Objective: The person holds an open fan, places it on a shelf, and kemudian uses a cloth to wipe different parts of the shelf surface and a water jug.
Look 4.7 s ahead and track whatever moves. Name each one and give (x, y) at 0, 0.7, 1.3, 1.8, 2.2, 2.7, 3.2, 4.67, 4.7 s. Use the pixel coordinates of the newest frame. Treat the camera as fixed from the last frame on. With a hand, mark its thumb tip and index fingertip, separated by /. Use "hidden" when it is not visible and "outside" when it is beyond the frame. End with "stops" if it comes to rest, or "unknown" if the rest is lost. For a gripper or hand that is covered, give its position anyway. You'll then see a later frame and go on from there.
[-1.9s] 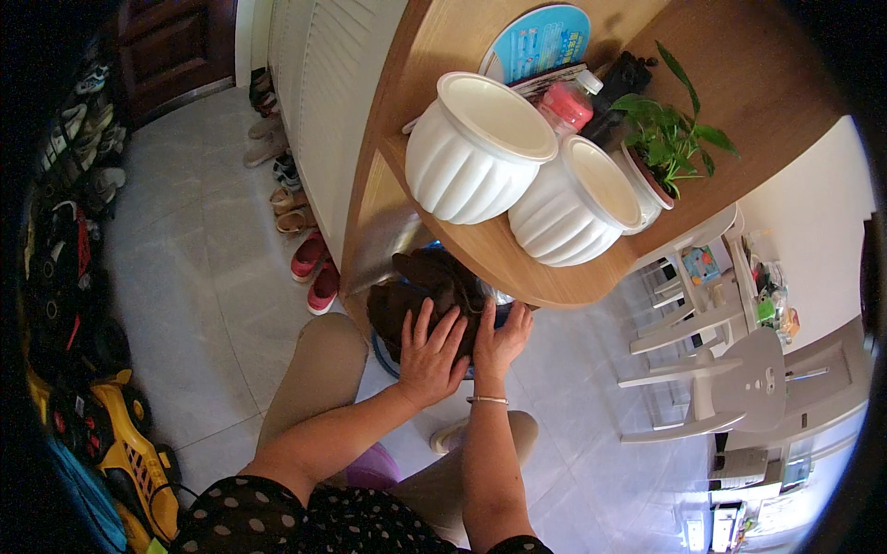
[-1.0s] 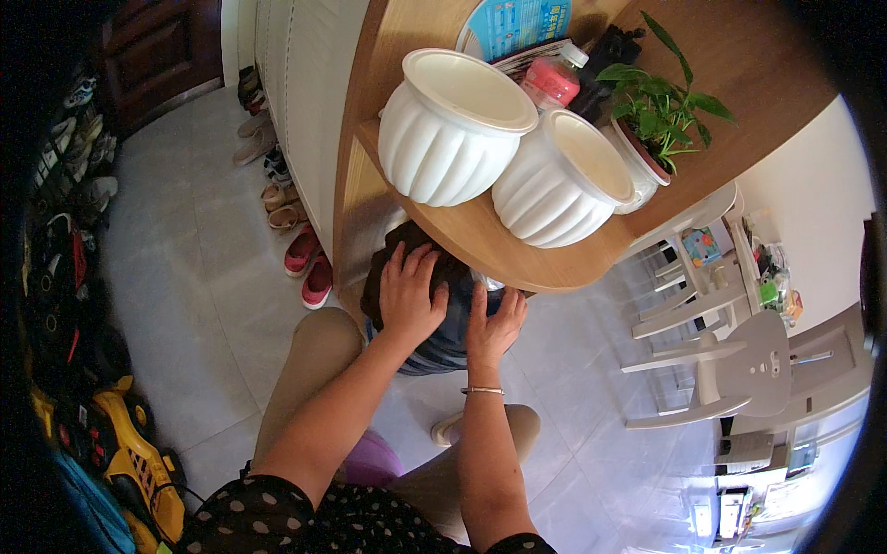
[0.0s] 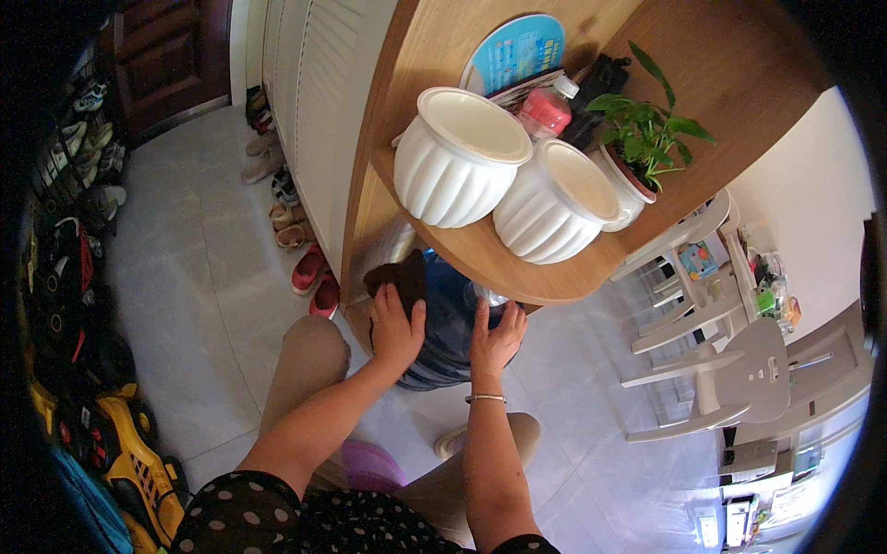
dark brown cloth: (398, 281) (417, 301) (402, 277) (403, 264) (404, 255) (391, 292) (412, 294) (394, 267) (392, 268)
left hand: (422, 306)/(392, 286) (457, 361)/(452, 331) (450, 284)/(445, 259) (446, 254)/(433, 229) (410, 263)/(398, 257) (412, 329)/(393, 310) (442, 341)/(435, 313) (404, 284)/(390, 275) (404, 289)/(389, 277)

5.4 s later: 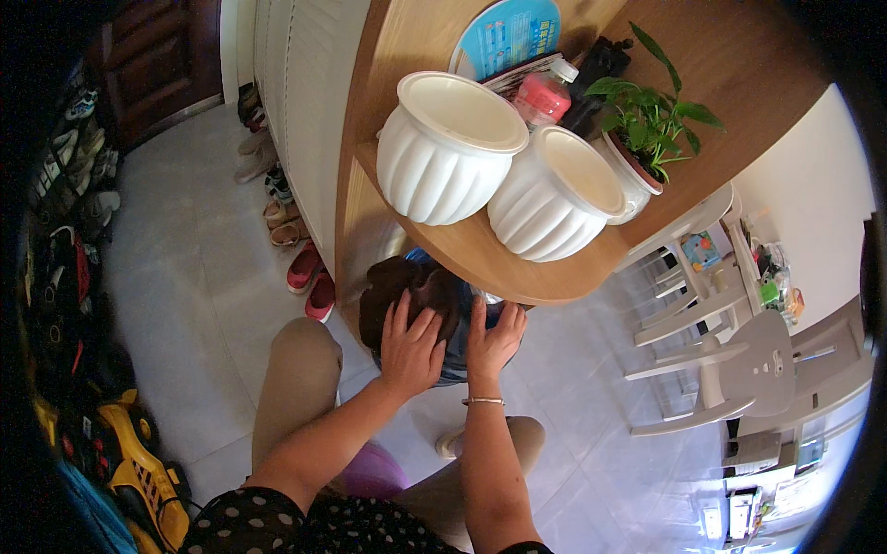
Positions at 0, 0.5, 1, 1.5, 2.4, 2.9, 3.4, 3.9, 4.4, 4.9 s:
dark brown cloth: (407, 294) (390, 268) (388, 265) (387, 261) (403, 283) (386, 271) (389, 264) (392, 257) (387, 298) (403, 304)
left hand: (440, 344)/(434, 315) (441, 275)/(435, 252) (412, 249)/(406, 244) (397, 283)/(384, 270) (437, 326)/(432, 301) (447, 269)/(443, 246) (444, 251)/(431, 222) (397, 268)/(388, 266) (411, 339)/(392, 319) (432, 352)/(423, 326)

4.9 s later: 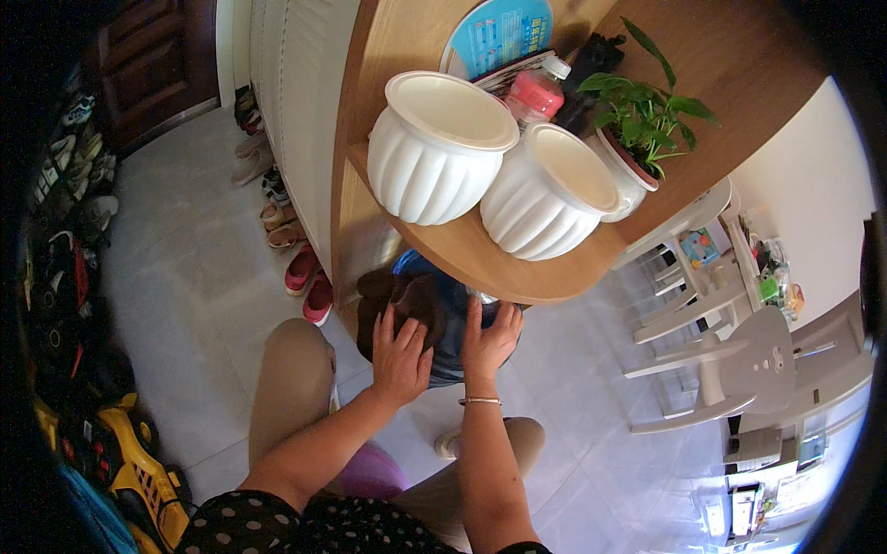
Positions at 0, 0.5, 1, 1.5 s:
dark brown cloth: (399, 305) (395, 279) (384, 265) hidden
left hand: (429, 352)/(420, 327) (436, 306)/(431, 278) (431, 278)/(427, 254) (421, 259)/(414, 241)
right hand: (477, 298)/(500, 295) (475, 300)/(502, 293) (471, 299)/(499, 294) (462, 311)/(496, 289)

